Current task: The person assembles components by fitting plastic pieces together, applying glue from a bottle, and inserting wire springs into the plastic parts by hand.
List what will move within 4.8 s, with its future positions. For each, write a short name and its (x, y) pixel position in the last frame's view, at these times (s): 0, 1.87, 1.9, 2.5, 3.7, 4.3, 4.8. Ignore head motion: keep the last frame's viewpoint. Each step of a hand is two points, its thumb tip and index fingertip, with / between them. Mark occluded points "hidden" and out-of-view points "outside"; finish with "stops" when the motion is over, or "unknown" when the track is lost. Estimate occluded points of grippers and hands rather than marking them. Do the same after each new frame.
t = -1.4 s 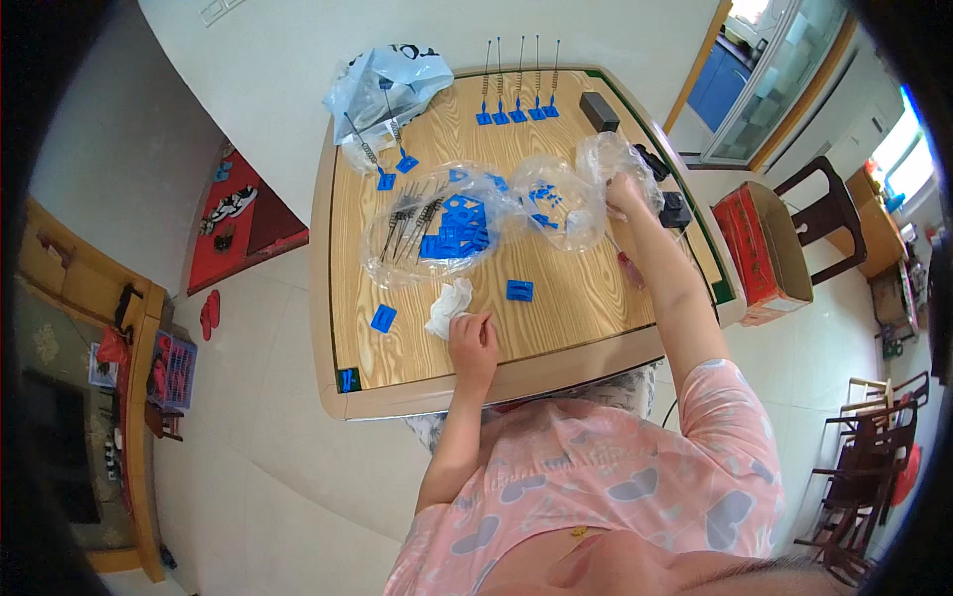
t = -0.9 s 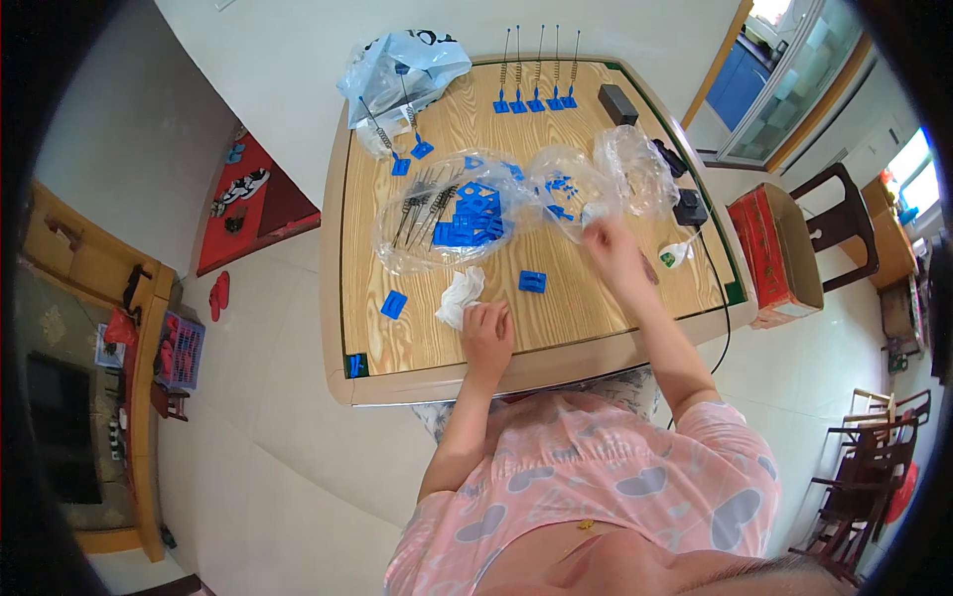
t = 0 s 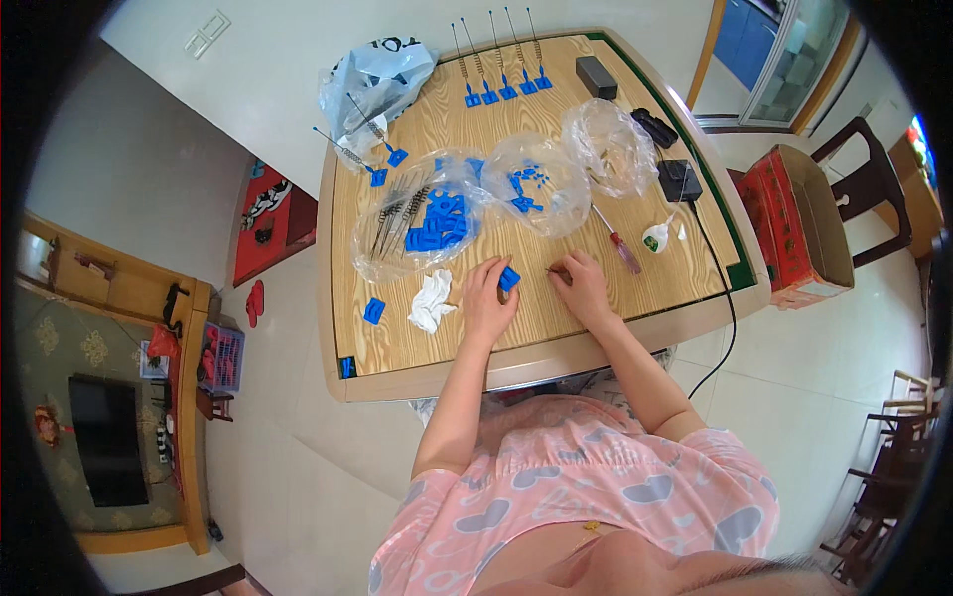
coiled wire spring rod: hidden hidden hidden (438, 214) (449, 263) stops
left hand: (515, 288)/(507, 260) (482, 273)/(474, 260) (482, 273)/(474, 260) (493, 274)/(489, 266) stops
right hand: (555, 275)/(558, 271) (422, 217)/(418, 214) (421, 219)/(418, 216) (467, 200)/(468, 197) (471, 242)/(473, 235) stops

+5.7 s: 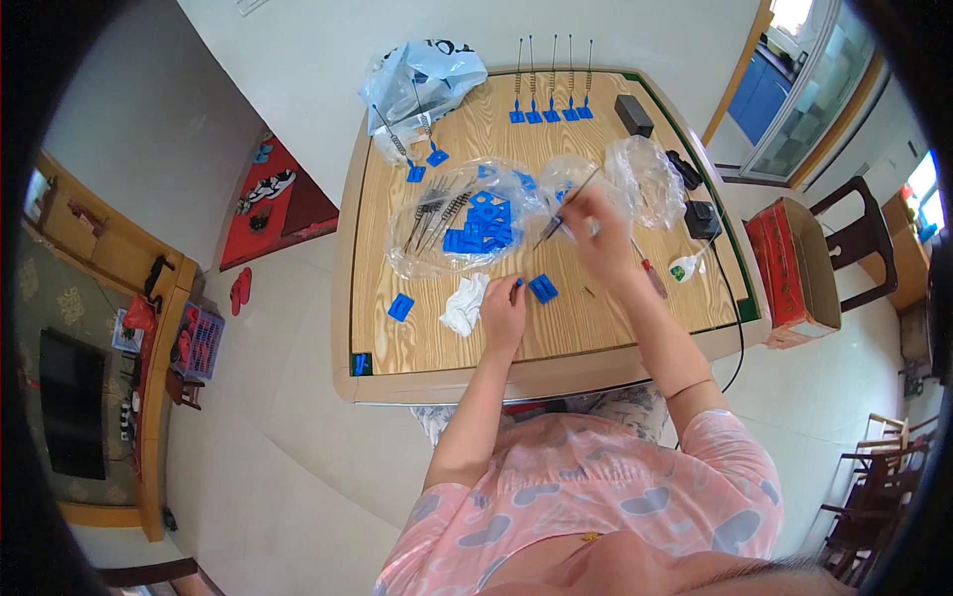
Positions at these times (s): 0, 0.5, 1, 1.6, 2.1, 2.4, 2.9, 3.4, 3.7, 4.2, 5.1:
coiled wire spring rod: (560, 216) (603, 266) (613, 278) stops
right hand: (572, 213)/(572, 202) (608, 259)/(604, 247) (615, 231)/(613, 231) (613, 234)/(605, 221) (610, 247)/(613, 240) (607, 220)/(606, 216) (609, 206)/(599, 196) (551, 442)/(582, 448) (528, 541)/(549, 505) (590, 477)/(608, 484) (562, 337)/(557, 333)

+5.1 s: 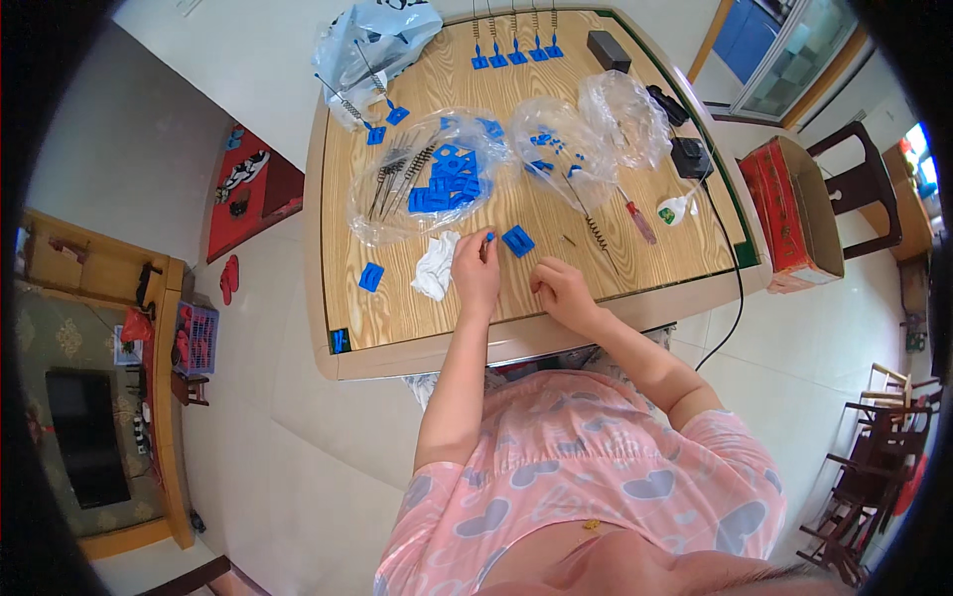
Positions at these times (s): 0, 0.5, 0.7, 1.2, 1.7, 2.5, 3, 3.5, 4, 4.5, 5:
small brass screw: (569, 240) (569, 240) (569, 240) (564, 238) (527, 238) (518, 251) hidden hidden hidden hidden hidden
right hand: (542, 292)/(535, 289) (562, 266)/(555, 266) (561, 265)/(553, 262) (572, 239)/(571, 227) (530, 242)/(531, 237) (523, 258)/(524, 249) (496, 429)/(448, 353) (535, 511)/(484, 469) (506, 397)/(458, 388) (624, 414)/(583, 442) (526, 418)/(480, 423)

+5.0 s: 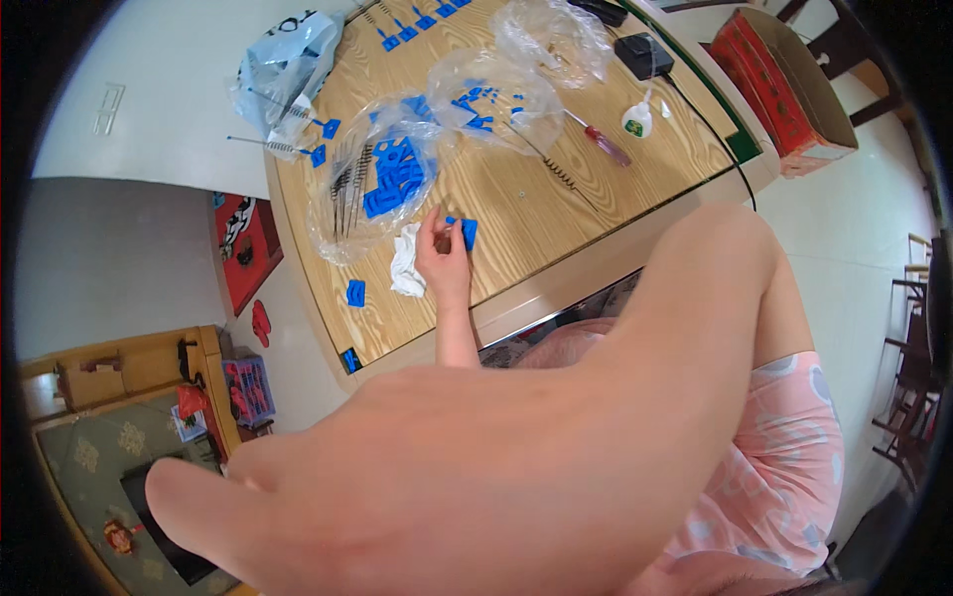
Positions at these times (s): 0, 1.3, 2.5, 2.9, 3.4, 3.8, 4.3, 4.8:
left hand: (459, 223)/(439, 207) (461, 223)/(441, 206) (449, 238)/(438, 228) (452, 238)/(444, 227) (451, 239)/(444, 231) (454, 238)/(449, 230) (453, 237)/(442, 227) (446, 237)/(436, 228)
right hand: (309, 518)/(285, 517) (400, 589)/(333, 561) (473, 250)/(476, 217) (472, 250)/(476, 219) stops

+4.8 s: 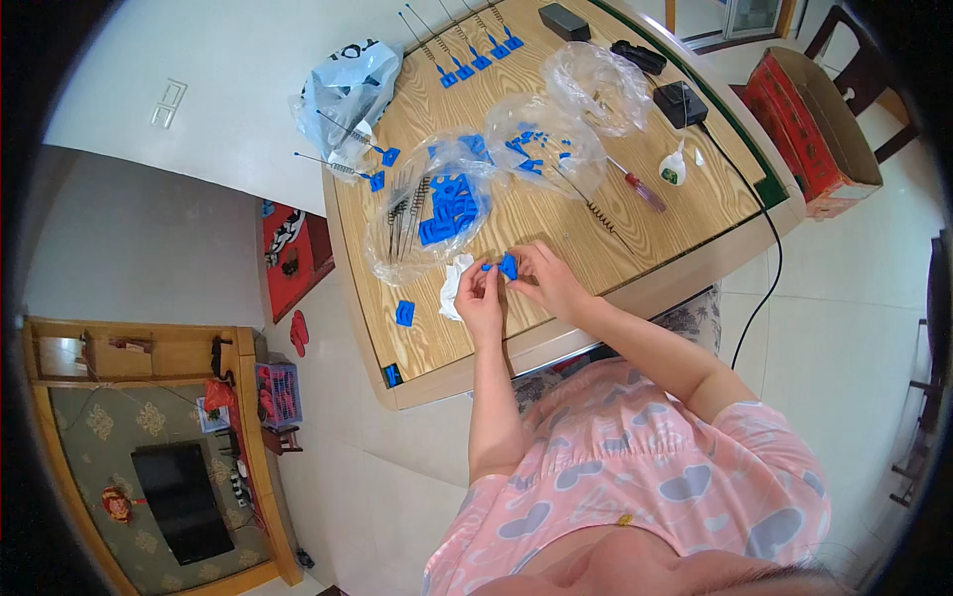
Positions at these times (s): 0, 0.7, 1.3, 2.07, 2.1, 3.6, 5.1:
small blue plastic connector: (485, 267) (487, 267) (487, 272) (489, 275) (488, 275) (498, 276) (508, 271)
left hand: (493, 269)/(484, 260) (492, 269)/(486, 262) (494, 272)/(487, 264) (497, 276)/(488, 270) (496, 276)/(487, 270) (509, 275)/(501, 269) (516, 271)/(511, 265)
right hand: (513, 285)/(515, 255) (514, 286)/(514, 250) (515, 285)/(513, 255) (533, 278)/(530, 258) (534, 278)/(530, 260) (525, 280)/(524, 275) (532, 277)/(532, 271)

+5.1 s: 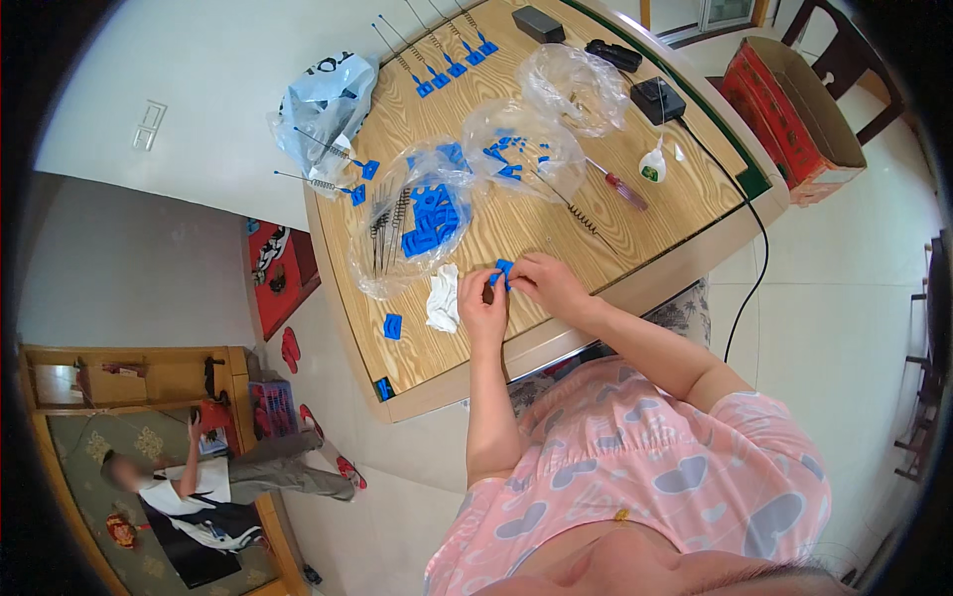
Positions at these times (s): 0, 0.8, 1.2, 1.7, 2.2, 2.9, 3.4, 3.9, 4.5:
blue plastic base plate: (503, 273) (500, 274) (483, 271) (492, 271) stops
small blue plastic connector: (493, 279) (482, 276) (460, 279) stops
left hand: (502, 278)/(496, 272) (492, 276)/(489, 272) (470, 276)/(468, 273) (476, 273)/(475, 271) (479, 271)/(479, 271) (477, 275)/(476, 274) stops

